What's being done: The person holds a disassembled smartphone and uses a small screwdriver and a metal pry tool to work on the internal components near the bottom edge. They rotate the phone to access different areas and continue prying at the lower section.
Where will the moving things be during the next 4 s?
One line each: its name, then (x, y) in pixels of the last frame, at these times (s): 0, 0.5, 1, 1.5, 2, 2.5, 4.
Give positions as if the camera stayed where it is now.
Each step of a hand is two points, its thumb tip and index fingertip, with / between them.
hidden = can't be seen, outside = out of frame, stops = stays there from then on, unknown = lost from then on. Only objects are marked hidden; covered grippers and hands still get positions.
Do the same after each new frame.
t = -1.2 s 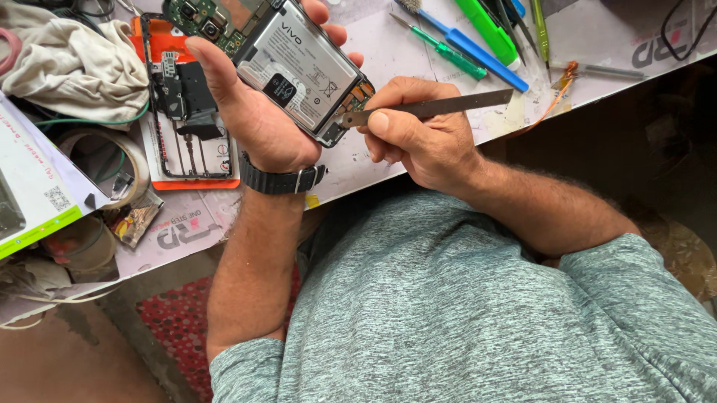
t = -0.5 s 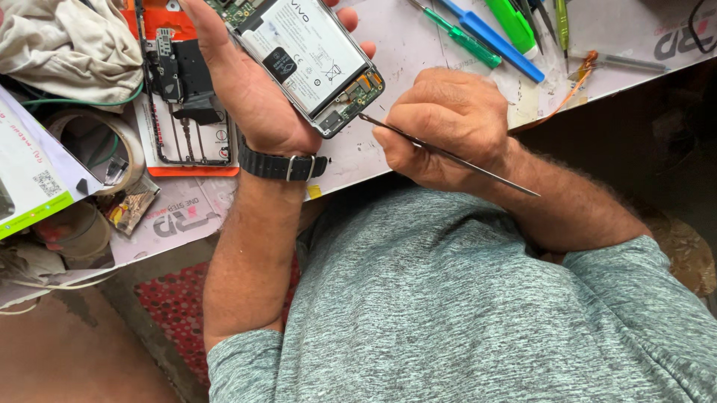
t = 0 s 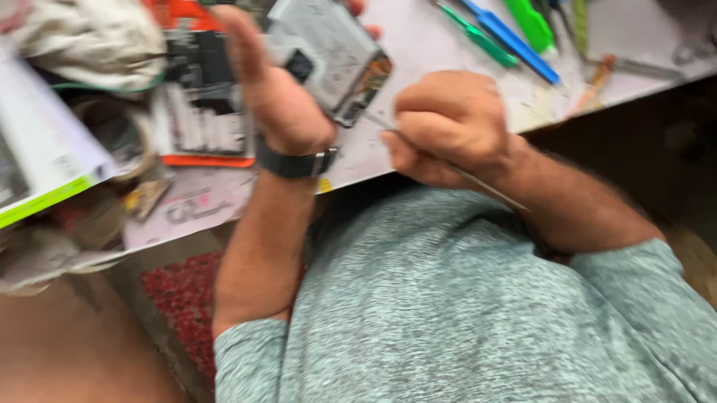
disassembled Vivo smartphone: (314, 39) (300, 31) (289, 19) (290, 28) (287, 33) (279, 39) outside
flat metal pry tool: (446, 161) (455, 135) (423, 122) (412, 116) (402, 117) (405, 139) (410, 121)
left hand: (217, 28)/(324, 3) (237, 27)/outside (230, 24)/outside (210, 36)/outside (208, 53)/outside (227, 88)/(299, 8) outside
right hand: (387, 131)/(407, 124) (402, 117)/(425, 122) (394, 131)/(380, 65) (399, 127)/(378, 62) (393, 119)/(387, 108) (385, 110)/(375, 115) (387, 73)/(382, 83)

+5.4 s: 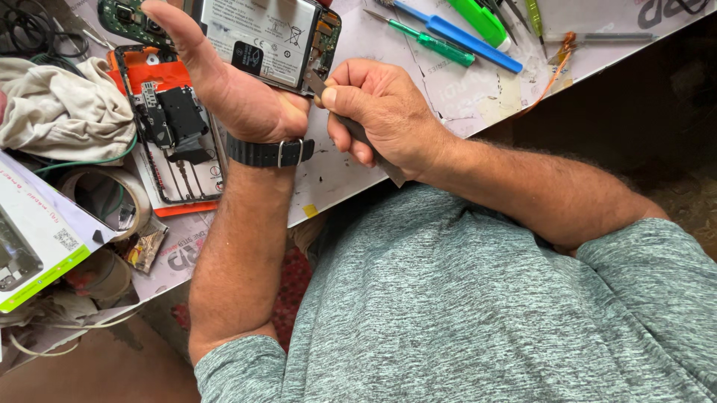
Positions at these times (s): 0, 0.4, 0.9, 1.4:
left hand: (156, 28)/outside (150, 26)/outside (179, 27)/outside (183, 37)/outside

